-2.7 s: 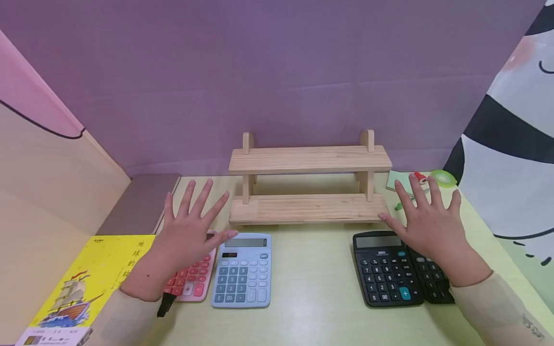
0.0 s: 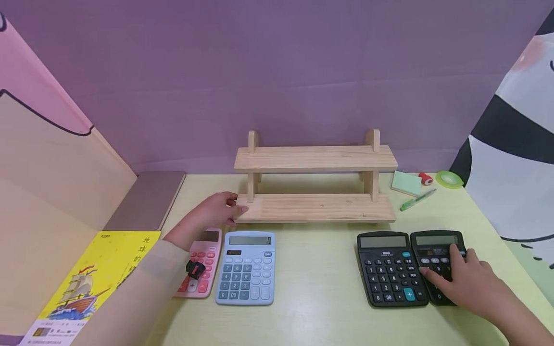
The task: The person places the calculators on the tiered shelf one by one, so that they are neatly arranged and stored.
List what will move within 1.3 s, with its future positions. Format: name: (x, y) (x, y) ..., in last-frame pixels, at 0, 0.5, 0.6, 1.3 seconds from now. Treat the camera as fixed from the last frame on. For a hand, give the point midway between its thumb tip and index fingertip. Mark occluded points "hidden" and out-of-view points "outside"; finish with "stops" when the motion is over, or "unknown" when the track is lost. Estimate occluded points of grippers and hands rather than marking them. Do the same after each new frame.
black calculator with gray keys: (445, 266) (444, 263) (444, 263) (433, 238)
right hand: (426, 256) (425, 254) (425, 254) (422, 229)

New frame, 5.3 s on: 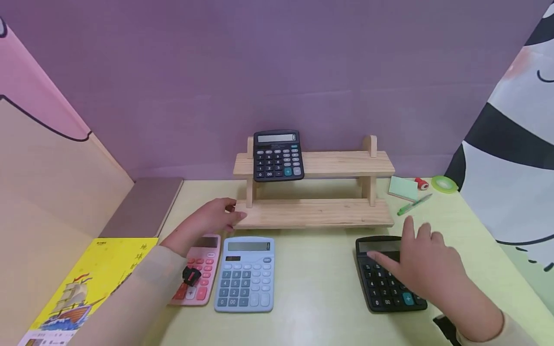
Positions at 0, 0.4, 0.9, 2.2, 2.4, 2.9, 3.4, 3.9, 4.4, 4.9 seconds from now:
black calculator with black keys: (390, 274) (387, 272) (385, 269) (377, 202) (369, 180) (349, 153) stops
right hand: (378, 236) (370, 265) (365, 258) (357, 194) (350, 173) (332, 151) (329, 153) (332, 152) (373, 143) (383, 188)

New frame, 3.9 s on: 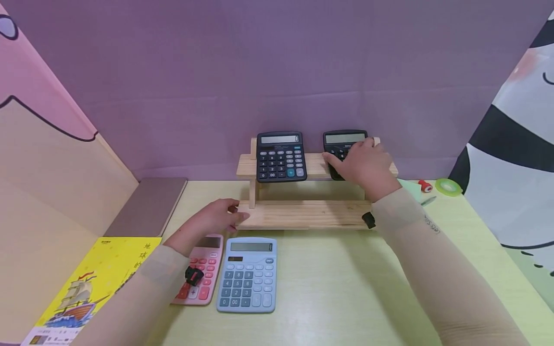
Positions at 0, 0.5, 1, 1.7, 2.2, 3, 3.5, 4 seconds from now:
pink calculator: (196, 269) (196, 269) (196, 269) (196, 269) (196, 269) (197, 266) (193, 261) (212, 243)
left hand: (239, 210) (239, 210) (239, 210) (227, 206) (192, 253) (192, 265) (189, 258) (208, 241)
right hand: (335, 153) (376, 144) (386, 190) (376, 204) stops

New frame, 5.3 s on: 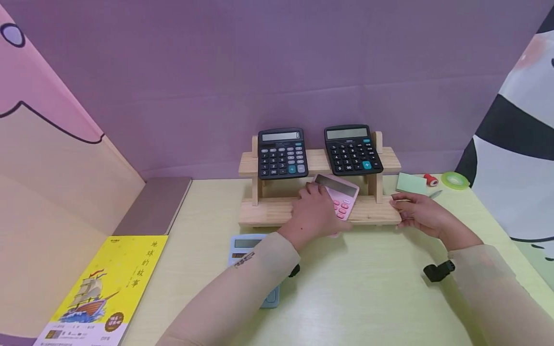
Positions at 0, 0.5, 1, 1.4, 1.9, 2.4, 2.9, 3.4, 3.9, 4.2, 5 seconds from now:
pink calculator: (330, 201) (344, 203) (351, 203) stops
light blue calculator: (254, 270) (254, 270) (254, 270) (254, 270) (254, 270) (254, 270) (254, 270) (254, 269) (256, 269) (257, 271) (278, 218)
left hand: (325, 203) (338, 201) (343, 205) (346, 204) (345, 200) (308, 211) (244, 255) (249, 270) (249, 271) (248, 273) (271, 222)

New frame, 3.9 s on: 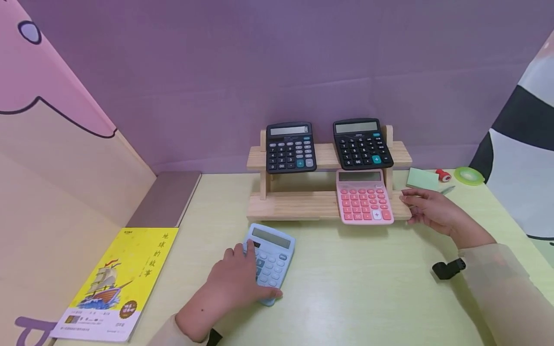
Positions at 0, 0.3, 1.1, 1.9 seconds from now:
light blue calculator: (264, 262) (264, 264) (285, 213) (291, 199)
left hand: (257, 264) (256, 266) (278, 217) (287, 201)

